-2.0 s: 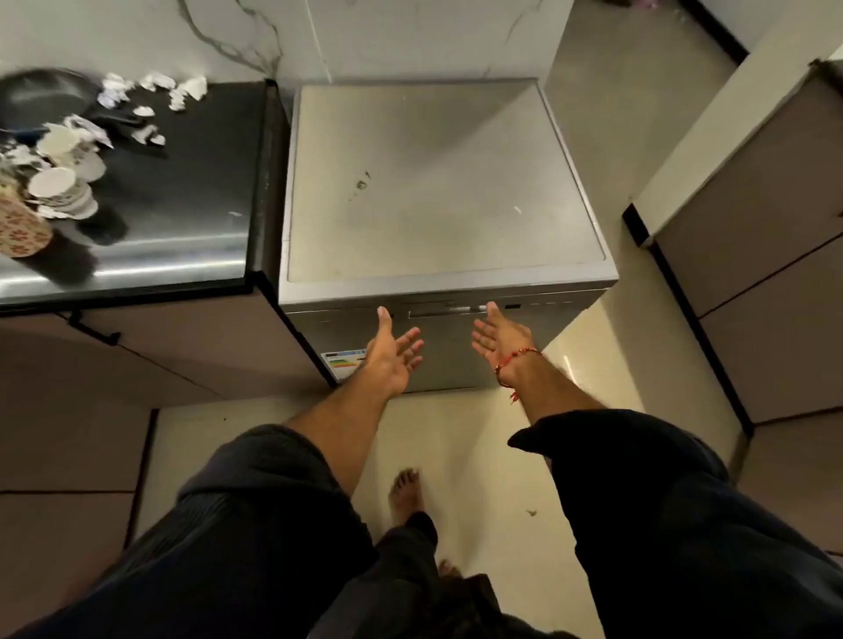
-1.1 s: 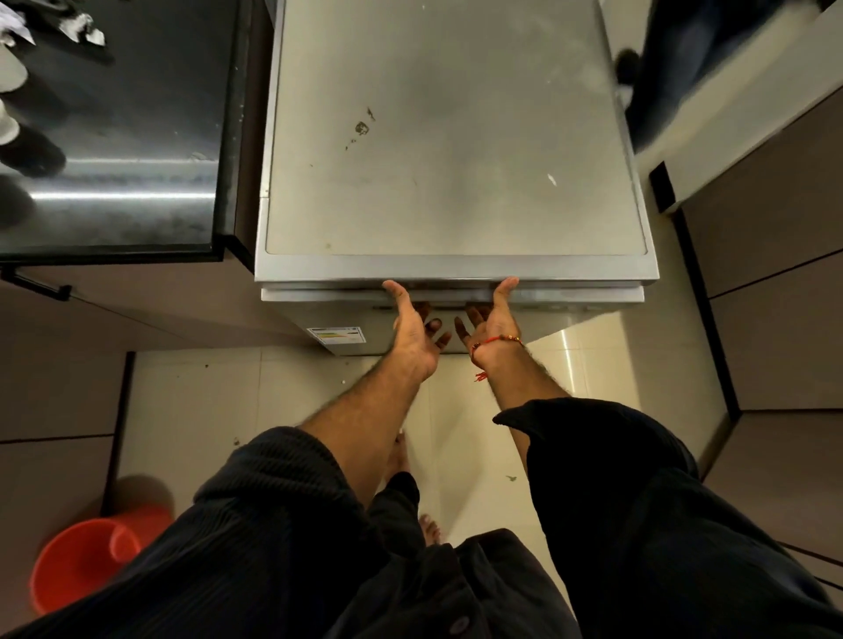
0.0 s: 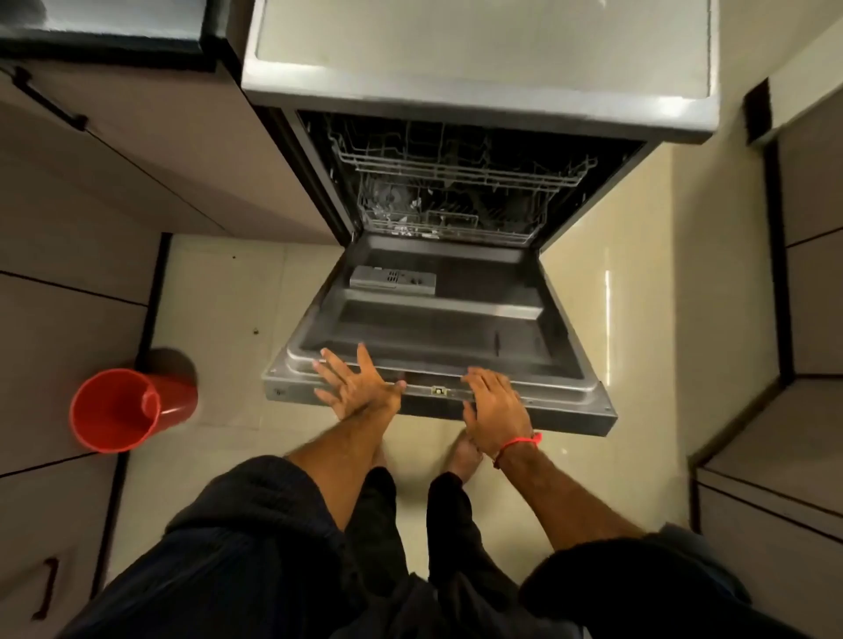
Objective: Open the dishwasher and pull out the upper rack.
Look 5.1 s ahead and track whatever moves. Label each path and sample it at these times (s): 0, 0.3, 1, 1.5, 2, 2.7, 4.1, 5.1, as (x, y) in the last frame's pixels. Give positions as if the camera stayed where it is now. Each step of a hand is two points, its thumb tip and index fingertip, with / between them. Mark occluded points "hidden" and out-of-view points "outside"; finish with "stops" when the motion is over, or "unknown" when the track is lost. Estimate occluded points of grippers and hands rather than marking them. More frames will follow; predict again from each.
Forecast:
dishwasher door: (441, 329) (439, 345) (437, 351) (440, 346) (435, 355) stops
upper wire rack: (458, 161) (458, 161) (458, 161) (458, 161) (458, 161) (456, 128) (461, 207) (454, 257)
left hand: (407, 381)/(360, 344) (398, 434)/(362, 392) (393, 465)/(377, 429) (383, 452)/(378, 428) (400, 365)/(387, 349) (389, 148)/(402, 170) (392, 288)/(397, 287) (376, 373)/(367, 352)
right hand: (469, 401)/(466, 376) (455, 439)/(454, 408) (437, 482)/(442, 445) (441, 472)/(439, 442) (439, 359)/(443, 355) (483, 161)/(483, 175) (477, 294)/(474, 294) (468, 383)/(465, 387)

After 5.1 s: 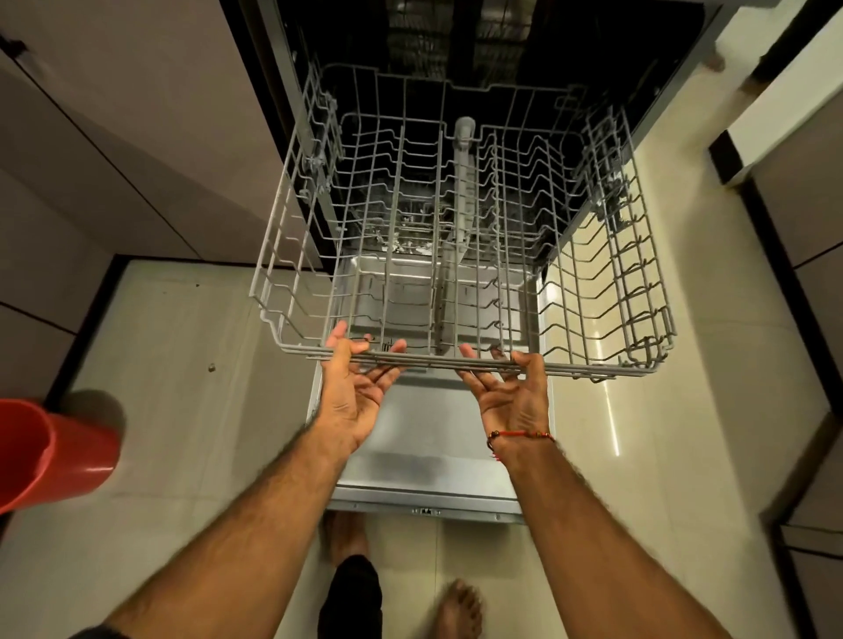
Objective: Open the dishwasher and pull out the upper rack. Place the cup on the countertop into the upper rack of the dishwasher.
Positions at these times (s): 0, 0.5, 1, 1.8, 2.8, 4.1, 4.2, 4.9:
upper wire rack: (461, 237) (461, 257) (475, 260) stops
red patterned mug: hidden hidden hidden outside outside outside outside (308, 244)
left hand: (369, 340)/(356, 327) (359, 376)/(363, 369) (274, 384)/(222, 371) outside outside outside outside (263, 124)/(285, 139)
right hand: (501, 353)/(498, 359) (493, 389)/(495, 399) (487, 397)/(466, 409) outside outside outside outside (290, 289)/(342, 247)

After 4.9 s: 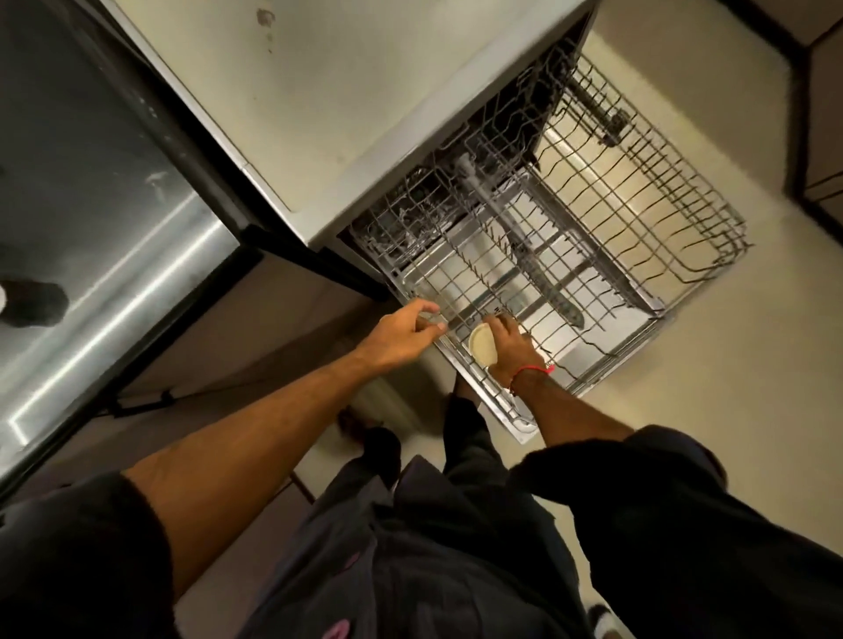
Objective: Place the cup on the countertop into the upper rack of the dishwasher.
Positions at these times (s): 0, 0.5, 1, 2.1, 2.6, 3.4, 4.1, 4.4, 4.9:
red floral mug: outside outside outside outside (346, 320) (452, 299) (462, 306) stops
left hand: (444, 325)/(441, 313) (410, 323)/(413, 306) (39, 356)/(12, 335) outside (324, 275)/(336, 315) (398, 266)/(395, 261) (194, 279)/(203, 271) outside outside
right hand: (494, 373)/(486, 321) (490, 366)/(490, 304) (123, 334)/(85, 316) outside (312, 364)/(341, 284) (447, 322)/(456, 274) (290, 287)/(278, 278) (39, 332)/outside outside

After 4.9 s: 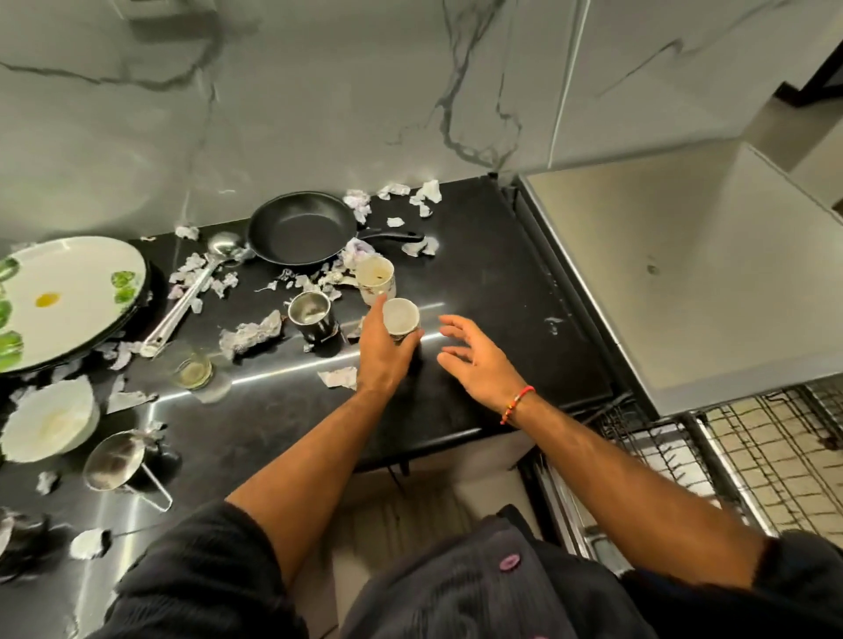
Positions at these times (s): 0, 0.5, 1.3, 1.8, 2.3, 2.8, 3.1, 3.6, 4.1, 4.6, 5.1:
small white teacup: (399, 319) (605, 372) (785, 541) (748, 551) (752, 536) (752, 556) (758, 546) (756, 550) (744, 555) (759, 549) (755, 553)
left hand: (423, 335)/(387, 302) (619, 353)/(609, 368) (801, 508)/(766, 484) (789, 506)/(763, 495) (796, 515)/(774, 504) (783, 524)/(762, 511) (777, 527)/(756, 514) (769, 523)/(749, 511) (769, 519)/(749, 508) (761, 496)/(749, 488) (610, 383)/(616, 368)
right hand: (442, 357)/(442, 321) (591, 391)/(621, 352) (782, 550)/(809, 539) (756, 569)/(762, 541) (765, 566)/(764, 527) (789, 589)/(757, 546) (788, 582)/(766, 546) (762, 547)/(782, 547) (742, 553)/(768, 549) (774, 553)/(790, 542) (639, 386)/(639, 368)

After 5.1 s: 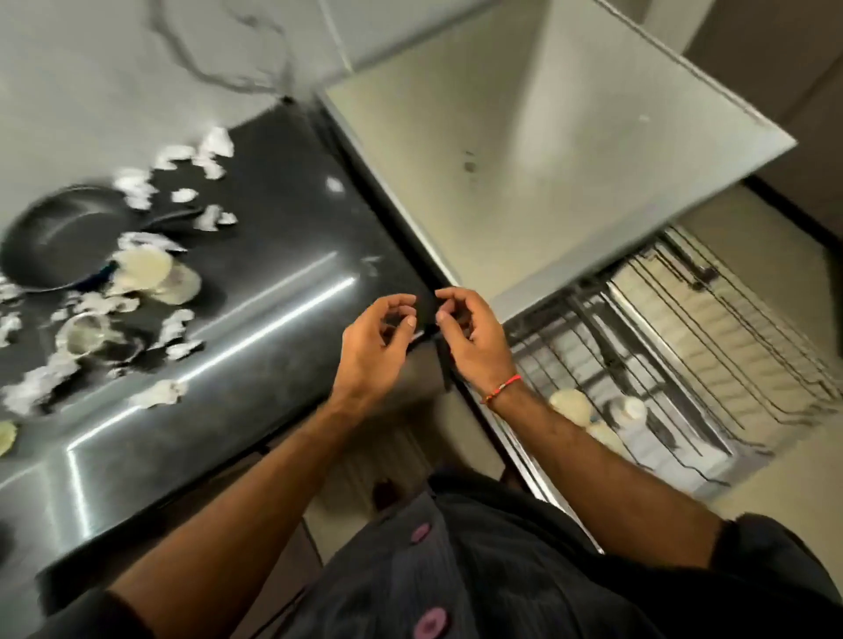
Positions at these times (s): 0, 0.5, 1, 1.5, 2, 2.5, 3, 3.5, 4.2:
white cup with cream interior: (158, 274) (158, 274) (172, 266) (339, 292) (593, 363) (637, 378) (608, 384) (621, 375) hidden
left hand: (412, 321)/(415, 303) (131, 338)/(93, 318) (187, 274)/(156, 241) (340, 245)/(354, 280) (586, 315)/(575, 370) (639, 343)/(604, 359) (621, 336)/(599, 355) (585, 339)/(574, 346) (214, 332)/(216, 327)
right hand: (442, 315)/(439, 296) (205, 324)/(202, 300) (231, 299)/(223, 281) (317, 321)/(346, 260) (572, 375)/(618, 334) (629, 394)/(646, 363) (605, 403)/(618, 369) (640, 376)/(629, 352) (258, 330)/(240, 314)

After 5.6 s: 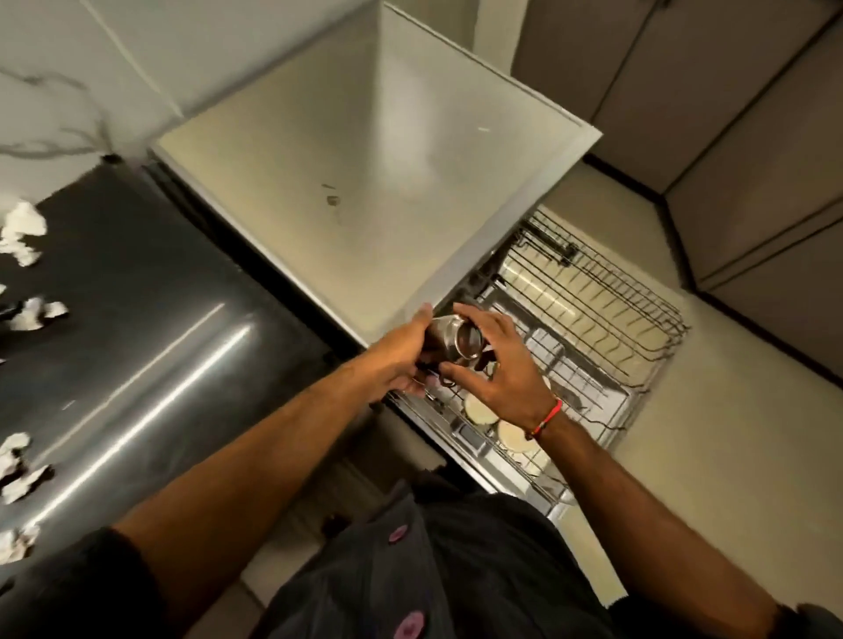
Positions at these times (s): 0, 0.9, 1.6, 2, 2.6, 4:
small steel cup: (454, 340) (479, 341) (481, 340) (485, 347) (485, 347) hidden
left hand: (430, 307)/(448, 350) (482, 336)/(478, 337) (481, 344)/(480, 343) (478, 335)/(477, 331) (282, 351)/(276, 337) outside
right hand: (444, 368)/(459, 308) (489, 360)/(483, 325) (486, 358)/(479, 323) (509, 347)/(500, 321) (311, 348)/(283, 329) outside

